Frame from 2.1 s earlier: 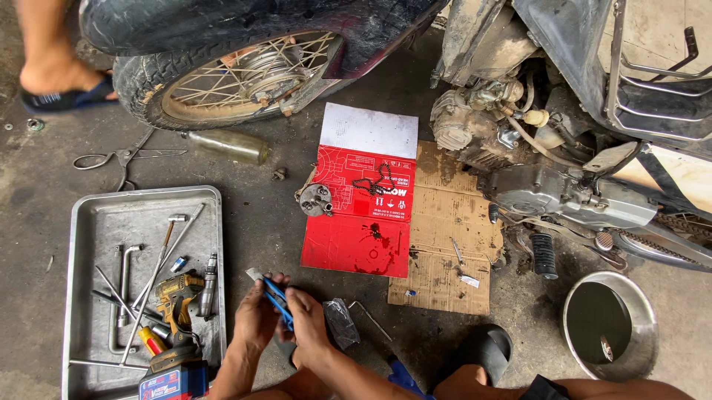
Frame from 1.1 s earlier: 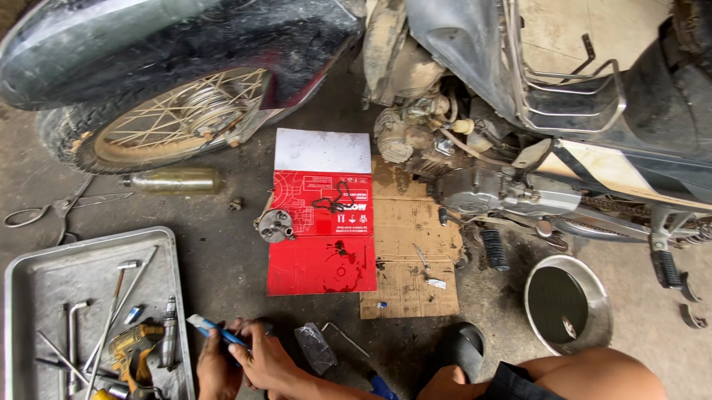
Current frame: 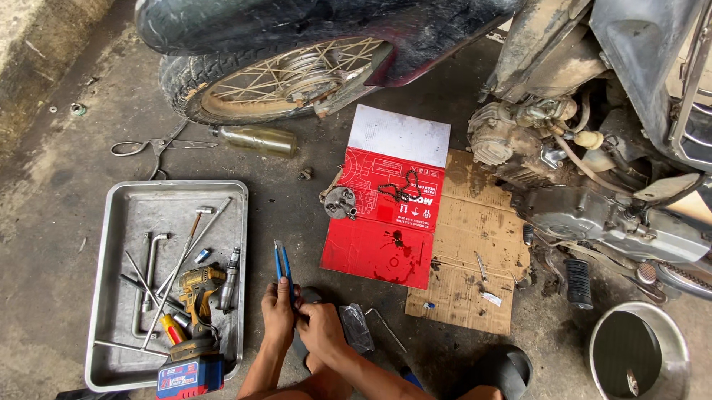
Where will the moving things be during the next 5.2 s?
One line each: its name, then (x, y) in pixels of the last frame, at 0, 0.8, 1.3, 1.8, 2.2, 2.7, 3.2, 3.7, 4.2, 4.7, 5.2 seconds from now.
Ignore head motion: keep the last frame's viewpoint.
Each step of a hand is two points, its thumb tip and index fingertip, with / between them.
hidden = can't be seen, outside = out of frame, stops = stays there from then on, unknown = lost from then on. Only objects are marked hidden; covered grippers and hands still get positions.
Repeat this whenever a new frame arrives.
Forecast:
blue utility knife: (284, 270) (336, 191) (379, 177) (380, 186) (320, 195) hidden hidden hidden (139, 275) stops
L-shaped metal hex key: (385, 327) hidden hidden hidden hidden (393, 317) (387, 319) (386, 316) (294, 276) (296, 234) (309, 219)
left hand: (284, 280)/(288, 293) (337, 220)/(344, 230) (392, 215)/(372, 199) (389, 225)/(390, 228) (333, 221)/(327, 229) unknown
right hand: (299, 320)/(298, 323) (331, 267)/(353, 227) (382, 255)/(400, 216) (386, 265)/(401, 228) (373, 307)/(385, 266) (402, 352)/(405, 340) (403, 352)/(405, 341) (406, 348)/(406, 348) (311, 315)/(309, 310) (355, 231)/(365, 224) (348, 206)/(356, 217)

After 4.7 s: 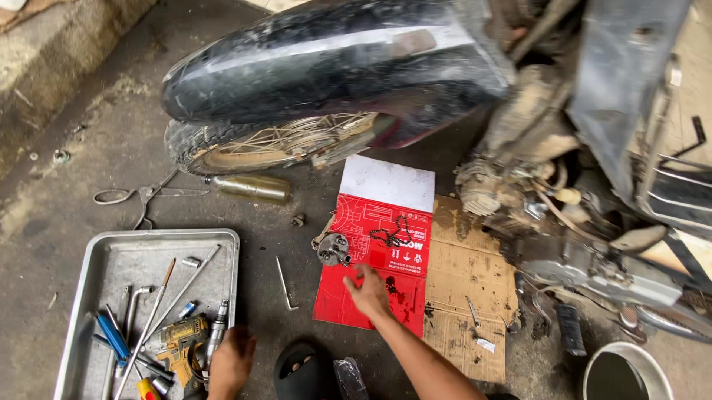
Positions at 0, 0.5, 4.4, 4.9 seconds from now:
L-shaped metal hex key: (284, 283) (297, 268) hidden hidden
left hand: (256, 337)/(247, 330) (298, 292)/(294, 297) unknown
right hand: (345, 281)/(354, 273) (336, 255)/(344, 264) unknown

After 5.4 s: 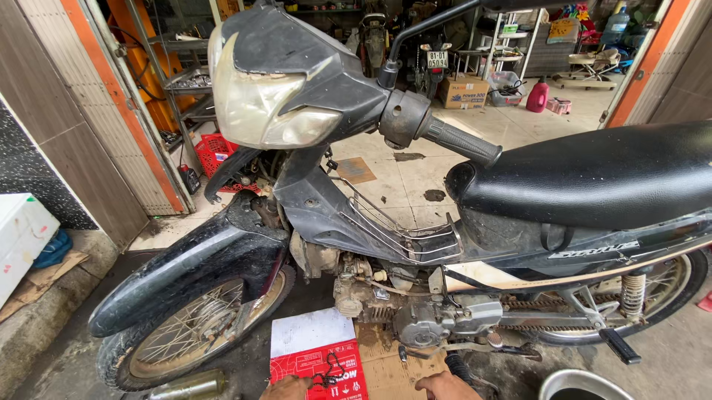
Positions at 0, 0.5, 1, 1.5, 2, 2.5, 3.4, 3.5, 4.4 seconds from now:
right hand: outside/(412, 389) (419, 399)/(415, 388) (408, 392)/(402, 368) (412, 394)/(404, 371) (422, 398)/(422, 382) outside outside outside outside

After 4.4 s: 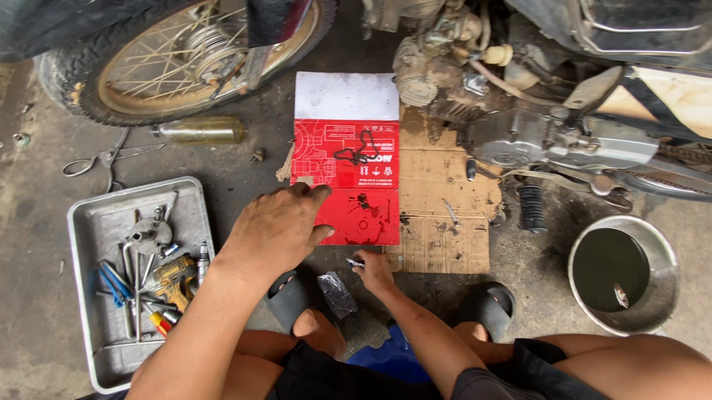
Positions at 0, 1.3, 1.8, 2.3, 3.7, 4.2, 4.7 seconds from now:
small white glue tube: (355, 262) (452, 228) (437, 247) (442, 248) hidden (446, 260) (459, 275)
small blue tube cap: hidden (390, 181) (395, 213) (402, 218) (438, 200) (424, 225) (391, 242)
left hand: (327, 235)/(325, 202) (407, 222)/(409, 209) (414, 253)/(418, 237) (425, 252)/(428, 243) (434, 233)/(417, 243) (427, 261)/(433, 252) (426, 266)/(422, 267)
right hand: (351, 273)/(351, 258) (453, 250)/(439, 231) (440, 259)/(433, 244) (444, 261)/(439, 244) unknown

